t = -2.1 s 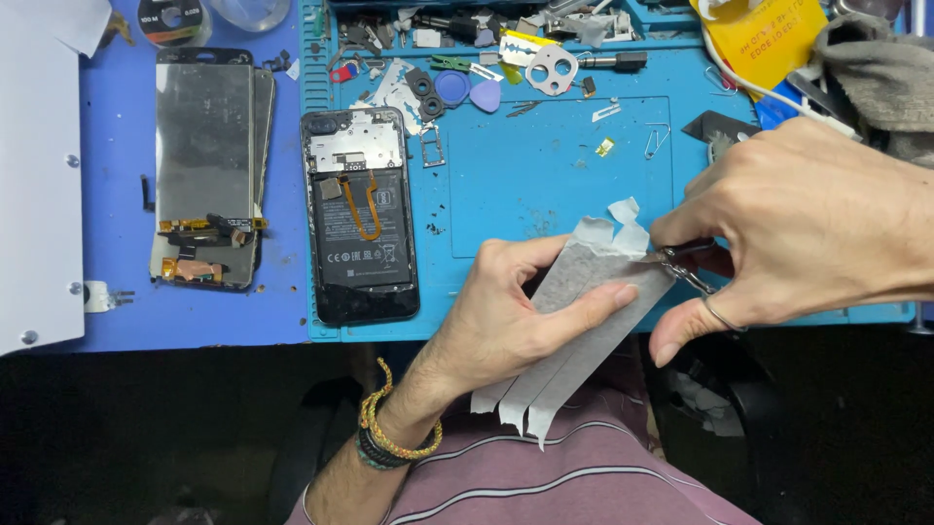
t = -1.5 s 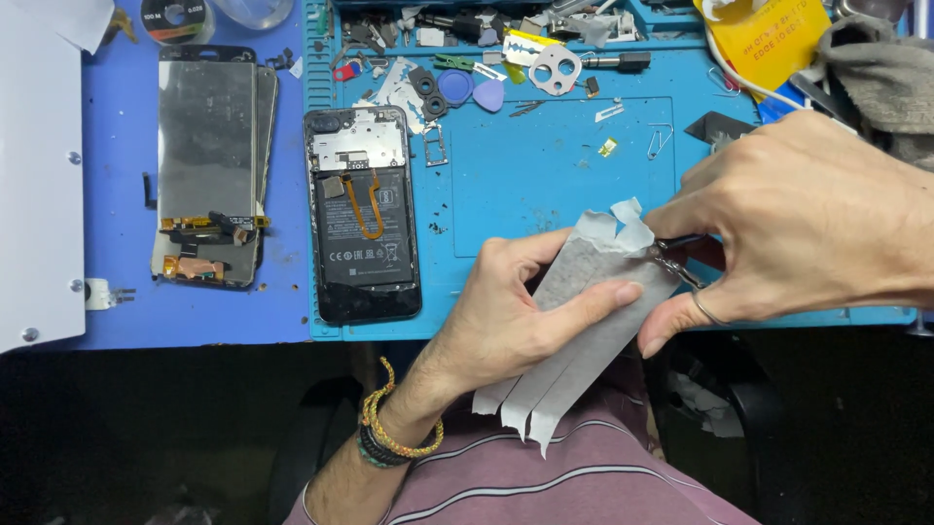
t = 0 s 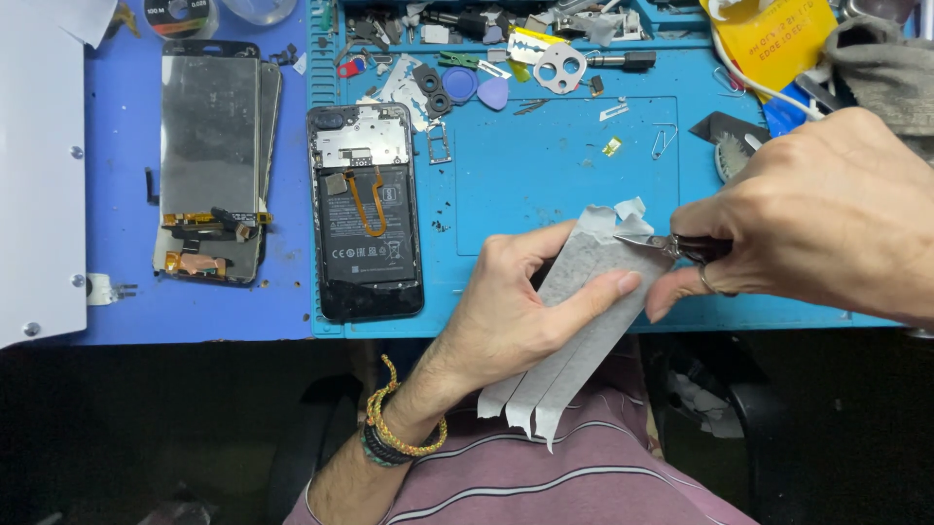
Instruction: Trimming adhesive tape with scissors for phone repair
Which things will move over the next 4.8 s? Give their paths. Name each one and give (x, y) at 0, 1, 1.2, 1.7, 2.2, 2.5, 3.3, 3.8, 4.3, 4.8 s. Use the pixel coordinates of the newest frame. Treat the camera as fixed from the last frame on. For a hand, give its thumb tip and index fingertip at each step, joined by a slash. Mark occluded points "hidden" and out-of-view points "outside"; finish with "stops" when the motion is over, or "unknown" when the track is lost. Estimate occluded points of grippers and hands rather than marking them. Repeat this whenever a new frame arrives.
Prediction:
phone panel covered in white tape: (578, 327) (578, 330) (579, 330) (575, 320) (552, 299) (559, 301) (570, 335) stops
small metal scissors: (674, 245) (702, 213) (689, 213) (710, 173) (653, 225) (654, 229) (668, 250) (655, 252) stops
left hand: (630, 280)/(613, 279) (630, 279)/(627, 259) (633, 287)/(624, 276) (614, 263)/(615, 234) (563, 222)/(553, 202) (577, 229)/(566, 203) (611, 260)/(628, 265) (617, 270)/(596, 282) (619, 273)/(605, 283) (622, 276)/(609, 284)
right hand: (655, 314)/(752, 243) (651, 245)/(639, 219) (639, 236)/(642, 225) (651, 194)/(657, 181) (660, 218)/(643, 204) (664, 197)/(636, 178) (642, 327)/(717, 245) (632, 327)/(695, 246) (627, 325)/(701, 245) (627, 327)/(707, 244)

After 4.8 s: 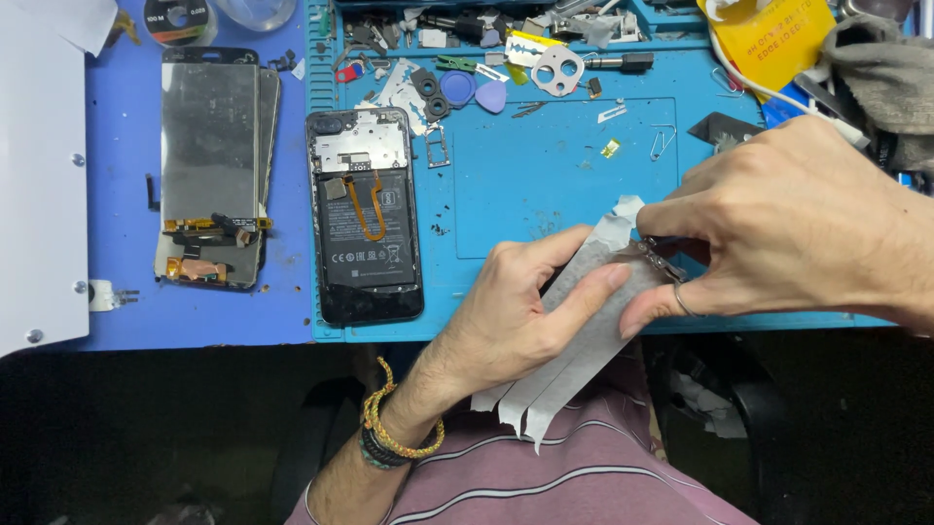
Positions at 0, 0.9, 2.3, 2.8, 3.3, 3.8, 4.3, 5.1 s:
phone panel covered in white tape: (569, 335) (568, 332) (570, 343) (570, 347) (575, 340) (576, 341) (572, 340) (568, 355)
small metal scissors: (652, 254) (660, 252) (661, 261) (657, 260) (653, 252) (652, 251) (657, 251) (688, 264)
left hand: (620, 277)/(607, 284) (618, 276)/(605, 283) (628, 289)/(584, 304) (628, 293)/(595, 309) (631, 284)/(611, 298) (628, 281)/(588, 297) (628, 283)/(583, 301) (649, 295)/(595, 321)
right hand: (626, 327)/(706, 244) (645, 329)/(706, 251) (643, 350)/(705, 254) (636, 351)/(700, 255) (634, 344)/(715, 256) (631, 345)/(702, 251) (639, 341)/(704, 250) (675, 340)/(762, 248)

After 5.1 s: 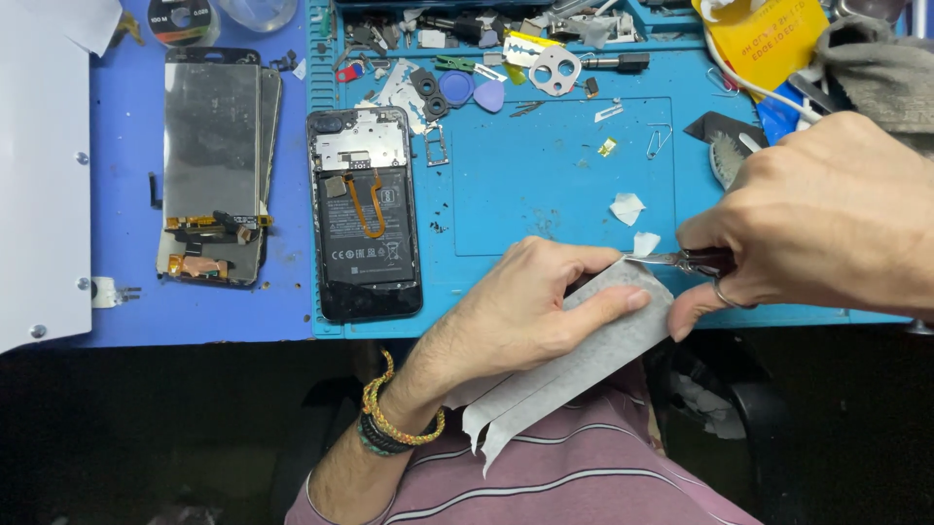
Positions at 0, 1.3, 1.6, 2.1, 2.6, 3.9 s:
phone panel covered in white tape: (566, 350) (579, 355) (582, 353) (580, 354) (580, 351) (586, 348)
small metal scissors: (686, 261) (747, 197) (736, 219) (708, 164) (638, 225) (710, 181)
small white tape offcut: (645, 244) (654, 247) (652, 248) (641, 178) (624, 200) hidden
left hand: (646, 290)/(592, 316) (656, 300)/(597, 322) (657, 303)/(633, 315) (654, 303)/(595, 321) (652, 307)/(600, 322) (650, 309)/(668, 302)
right hand: (673, 337)/(758, 245) (693, 265)/(686, 220) (667, 260)/(666, 234) (671, 195)/(662, 178) (661, 200)/(671, 215) (683, 210)/(672, 199)

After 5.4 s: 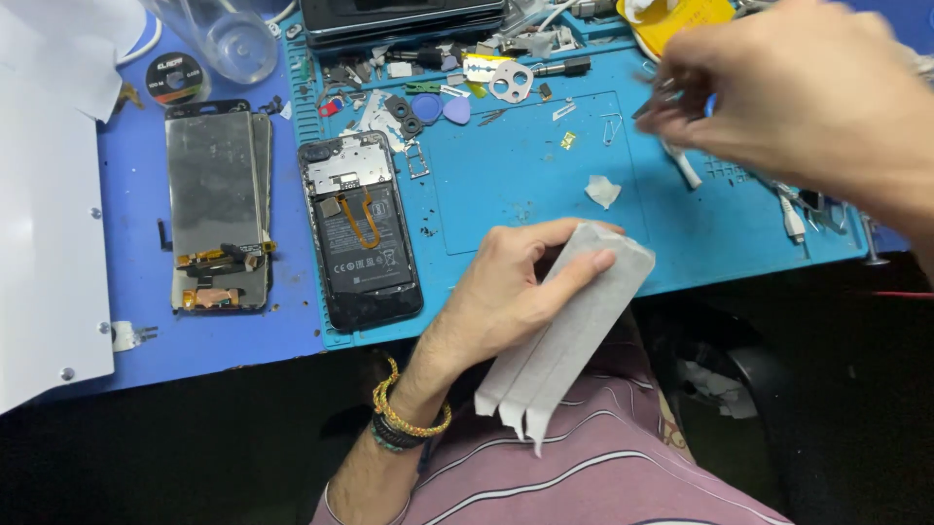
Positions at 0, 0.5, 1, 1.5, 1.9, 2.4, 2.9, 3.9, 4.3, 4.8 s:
phone panel covered in white tape: (566, 324) (573, 286) (600, 204) (562, 114) (589, 225) (572, 262) (568, 266) (564, 272) stops
small metal scissors: (664, 98) (687, 184) (749, 142) (704, 240) (739, 176) (689, 208) (662, 197) (642, 213) (636, 211) (634, 209)
left hand: (607, 256)/(624, 245) (566, 196)/(568, 165) (510, 173)/(552, 160) (563, 164)/(562, 181) (587, 231)/(598, 218) (586, 188)/(605, 193) (585, 200)/(607, 195) (581, 209)/(583, 224) (582, 210)/(587, 224) (583, 205)/(607, 198)
right hand: (650, 134)/(680, 95) (625, 204)/(616, 199) (682, 165)/(680, 155) (623, 276)/(618, 244) (665, 196)/(644, 183) (621, 261)/(631, 233) (643, 262)/(667, 200) (632, 283)/(693, 222) (631, 283)/(688, 208) (642, 276)/(661, 196)

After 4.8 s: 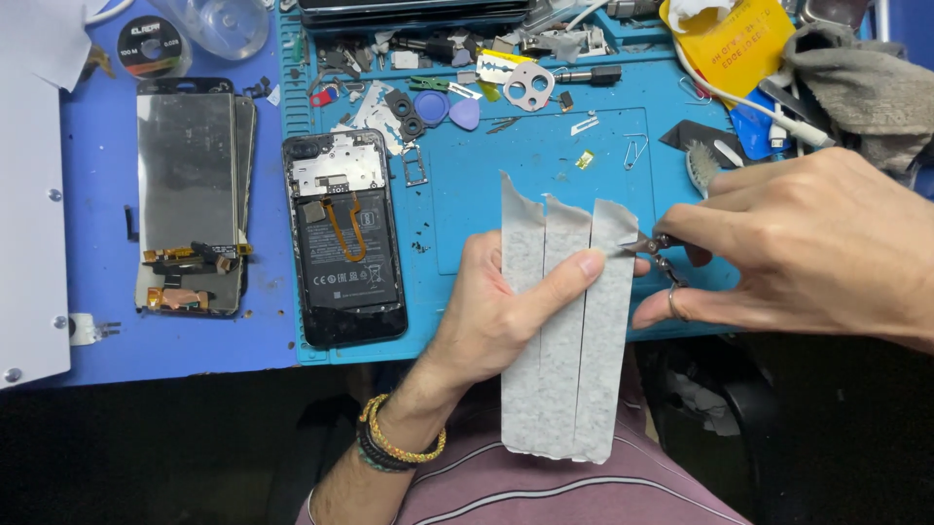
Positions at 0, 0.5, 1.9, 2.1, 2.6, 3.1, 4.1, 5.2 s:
phone panel covered in white tape: (565, 332) (562, 330) (563, 331) (562, 332) (566, 334) (568, 337) (568, 344) (560, 358)
small metal scissors: (654, 249) (674, 254) (654, 252) (653, 250) (679, 256) (680, 260) (682, 262) (672, 265)
left hand: (600, 260)/(628, 248) (590, 255)/(606, 255) (600, 261)/(621, 248) (598, 259)/(626, 260) (612, 266)/(637, 273) (614, 274)/(624, 281) (622, 290)/(627, 251) (617, 298)/(625, 254)
right hand: (654, 326)/(686, 239) (661, 337)/(726, 260) (646, 334)/(698, 252) (648, 338)/(696, 255) (688, 333)/(740, 259) (685, 347)/(713, 256) (688, 345)/(703, 253) (681, 350)/(689, 255)

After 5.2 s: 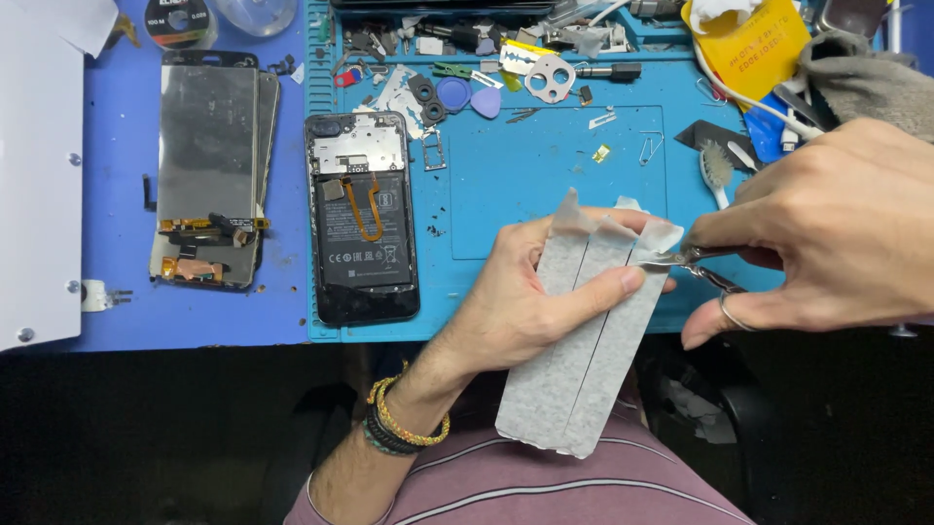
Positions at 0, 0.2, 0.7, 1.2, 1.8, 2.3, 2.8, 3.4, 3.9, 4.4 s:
phone panel covered in white tape: (579, 338) (580, 339) (583, 346) (582, 337) (583, 342) (580, 343) (581, 339) (583, 335) (601, 343) (600, 354)
small metal scissors: (686, 260) (690, 264) (683, 274) (687, 267) (683, 275) (684, 259) (710, 235) (669, 238) (679, 240) (725, 240)
left hand: (639, 281)/(648, 239) (643, 283)/(657, 244) (652, 296)/(666, 259) (646, 284)/(654, 249) (652, 289)/(668, 260) (647, 283)/(659, 250) (643, 272)/(655, 220) (629, 245)/(641, 230) (668, 263)/(664, 231) (674, 273)/(652, 258)
right hand: (692, 342)/(702, 251) (693, 351)/(701, 251) (684, 365)/(684, 268) (690, 361)/(708, 270) (684, 362)/(681, 270) (704, 335)/(680, 257) (711, 306)/(737, 227) (644, 298)/(732, 253) (659, 292)/(720, 266) (748, 316)/(759, 253)

